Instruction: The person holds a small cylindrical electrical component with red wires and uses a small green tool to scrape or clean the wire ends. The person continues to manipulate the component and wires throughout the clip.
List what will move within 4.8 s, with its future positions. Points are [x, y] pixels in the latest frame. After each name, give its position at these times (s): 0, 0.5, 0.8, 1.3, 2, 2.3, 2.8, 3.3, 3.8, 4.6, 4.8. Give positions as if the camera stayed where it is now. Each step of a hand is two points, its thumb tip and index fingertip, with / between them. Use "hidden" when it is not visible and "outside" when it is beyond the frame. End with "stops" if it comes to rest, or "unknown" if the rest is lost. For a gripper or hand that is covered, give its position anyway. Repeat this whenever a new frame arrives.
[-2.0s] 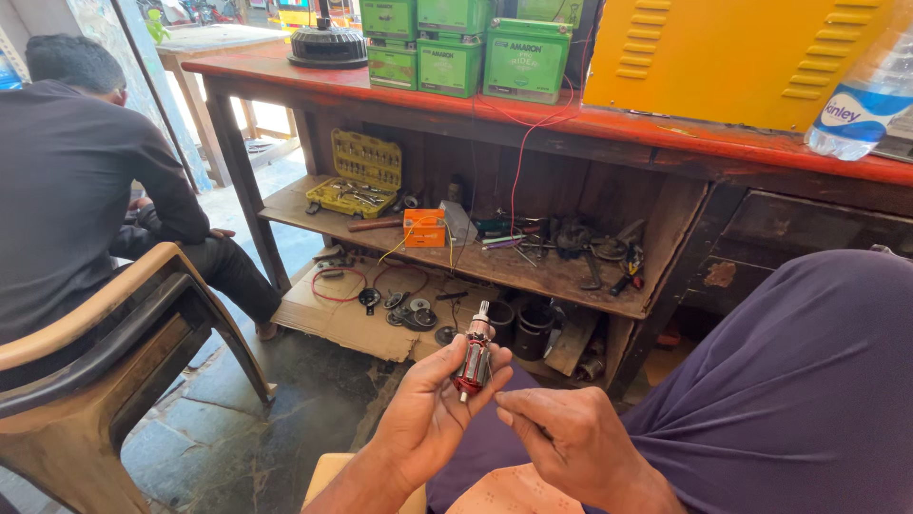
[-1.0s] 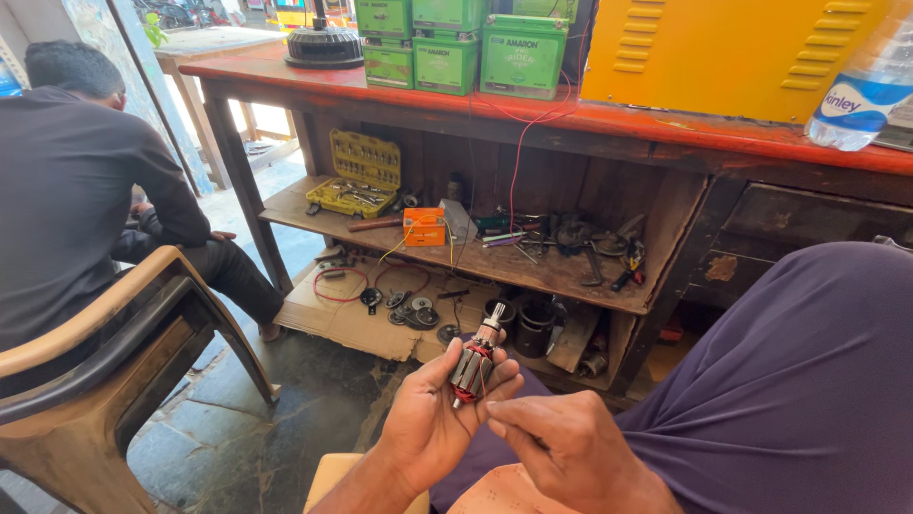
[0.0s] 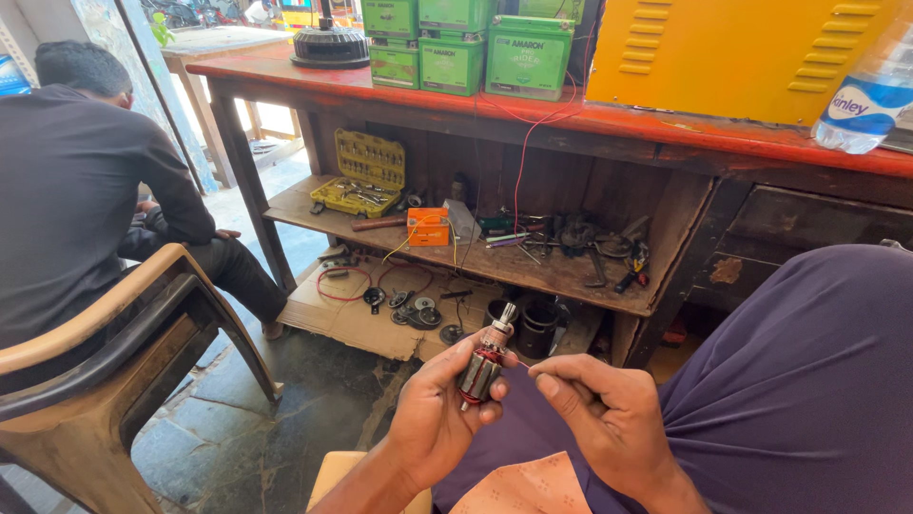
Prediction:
small motor armature with red wire windings: [482, 370] [479, 363] [447, 348] [463, 360] [486, 380] [478, 372] [473, 375] [486, 373] [492, 368] stops
left hand: [463, 339]/[498, 336] [462, 342]/[489, 321] [430, 319]/[459, 307] [450, 332]/[482, 310] [465, 348]/[512, 336] [457, 337]/[498, 325] [455, 340]/[489, 329] [468, 362]/[494, 319] [475, 365]/[494, 310] [479, 348]/[497, 312] [481, 345]/[499, 317]
right hand: [545, 384]/[538, 372] [534, 419]/[523, 409] [537, 465]/[526, 462] [550, 460]/[527, 403] [550, 379]/[532, 403] [530, 390]/[510, 381] [511, 410]/[500, 391] [502, 423]/[503, 418] [510, 416]/[505, 409] [513, 419]/[508, 408] [512, 424]/[508, 415]

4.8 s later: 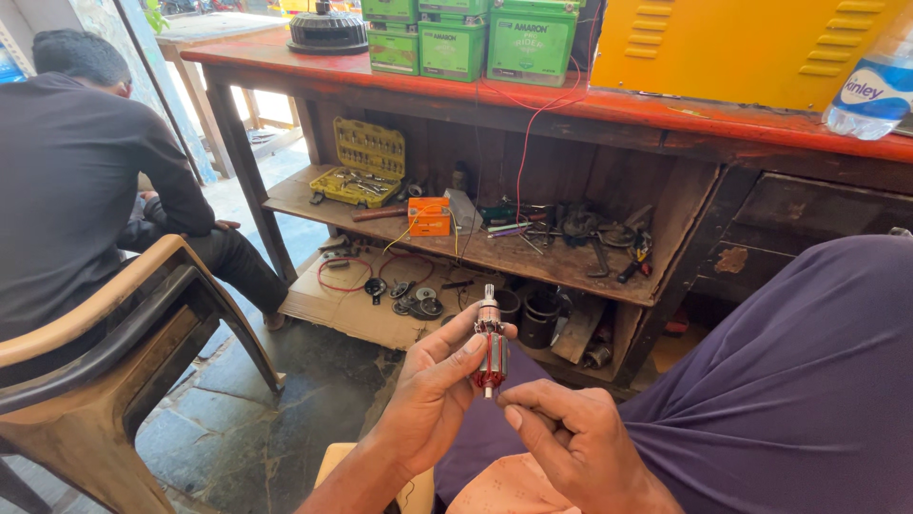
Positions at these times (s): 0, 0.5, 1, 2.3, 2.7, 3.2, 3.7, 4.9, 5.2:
small motor armature with red wire windings: [489, 353] [508, 380] [519, 382] [524, 376] [521, 373] [518, 373] [511, 369] [499, 362] [496, 375]
left hand: [478, 335]/[497, 306] [507, 362]/[525, 360] [530, 398]/[536, 336] [519, 400]/[526, 322] [526, 412]/[531, 333] [513, 397]/[528, 332] [497, 377]/[512, 320] [481, 343]/[504, 336] [492, 348]/[497, 342]
right hand: [511, 415]/[506, 406] [526, 396]/[529, 379] [546, 377]/[546, 367] [551, 376]/[549, 369] [545, 375]/[545, 368] [554, 369]/[546, 370] [541, 376]/[537, 371] [518, 423]/[517, 407] [519, 423]/[516, 408]

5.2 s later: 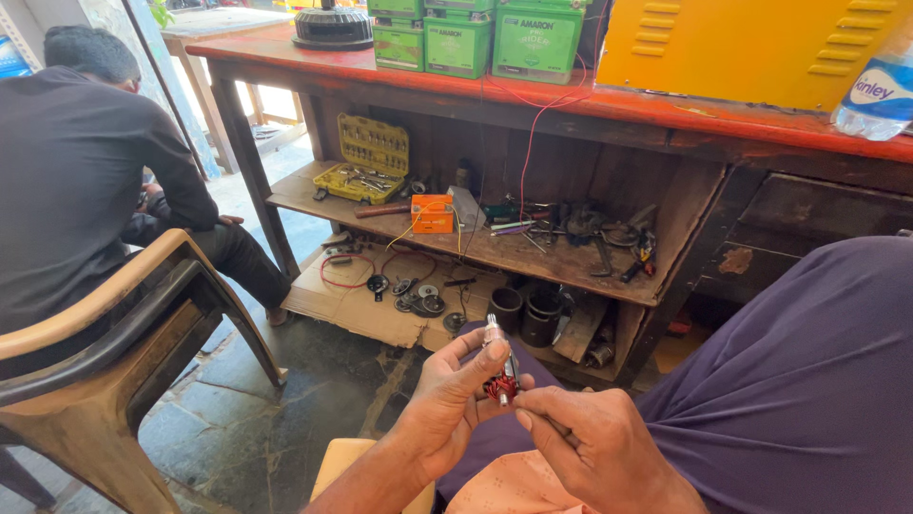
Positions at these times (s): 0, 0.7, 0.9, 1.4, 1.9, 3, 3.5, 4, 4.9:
small motor armature with red wire windings: [499, 371] [513, 397] [515, 394] [519, 387] [520, 375] [513, 370] [512, 370] [508, 361] [485, 350]
left hand: [496, 344]/[501, 338] [518, 366]/[517, 363] [528, 379]/[519, 359] [556, 428]/[523, 338] [524, 388]/[526, 323] [492, 347]/[527, 326] [492, 353]/[522, 327] [495, 352]/[514, 321] [472, 333]/[485, 311]
right hand: [522, 419]/[520, 404] [530, 393]/[532, 379] [536, 387]/[535, 375] [543, 382]/[547, 369] [557, 374]/[554, 369] [547, 382]/[548, 367] [549, 378]/[548, 363] [554, 374]/[554, 359] [514, 420]/[508, 397]

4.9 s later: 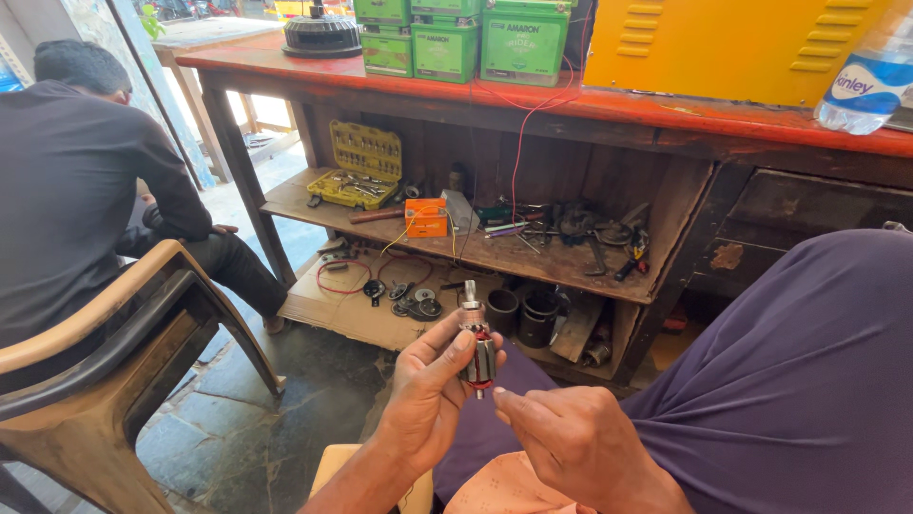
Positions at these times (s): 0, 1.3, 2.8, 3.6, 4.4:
small motor armature with red wire windings: [478, 353] [485, 381] [457, 365] [498, 398] [510, 380]
left hand: [464, 336]/[477, 314] [483, 346]/[485, 341] [446, 328]/[465, 329] [493, 358]/[507, 336] [517, 373]/[522, 323]
right hand: [508, 421]/[501, 399] [501, 410]/[503, 393] [490, 436]/[496, 432] [518, 397]/[521, 385] [537, 375]/[540, 364]

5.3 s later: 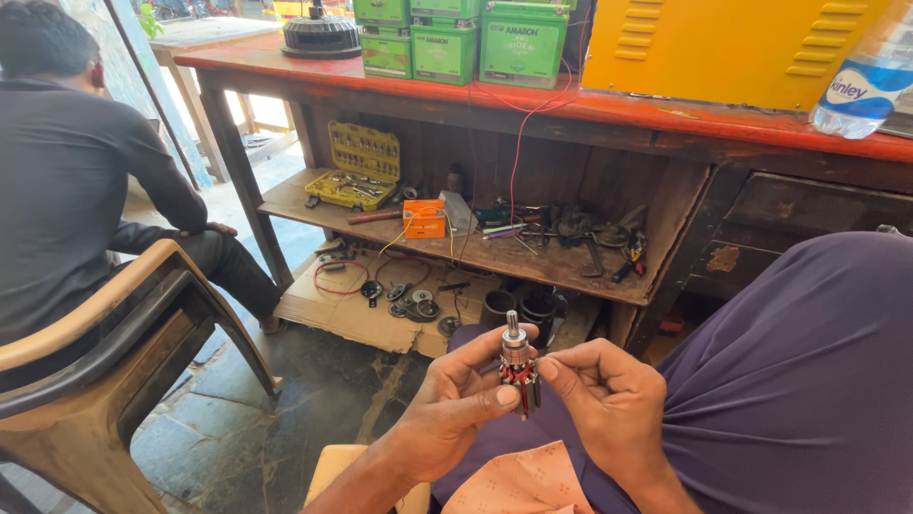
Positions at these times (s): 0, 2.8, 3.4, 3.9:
small motor armature with red wire windings: [519, 376] hidden [528, 347] [535, 348]
right hand: [548, 366]/[552, 363] outside [547, 372]/[567, 307] [574, 357]/[577, 337]

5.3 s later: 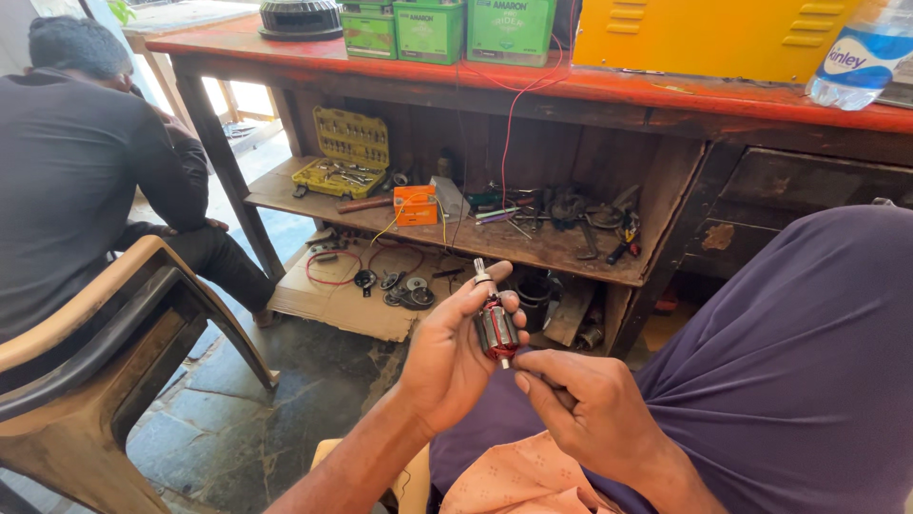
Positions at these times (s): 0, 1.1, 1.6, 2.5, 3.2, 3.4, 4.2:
small motor armature with red wire windings: [495, 326] [529, 359] [536, 358] [526, 350] [504, 342] [499, 339] [483, 332]
left hand: [480, 286]/[503, 265] [526, 310]/[554, 319] [539, 321]/[558, 302] [512, 306]/[549, 306] [484, 297]/[527, 291] [476, 295]/[515, 288] [463, 288]/[492, 284]
right hand: [523, 382]/[519, 363] [551, 350]/[556, 341] [560, 339]/[565, 333] [554, 342]/[548, 329] [537, 355]/[532, 333] [533, 368]/[526, 345] [507, 382]/[503, 372]

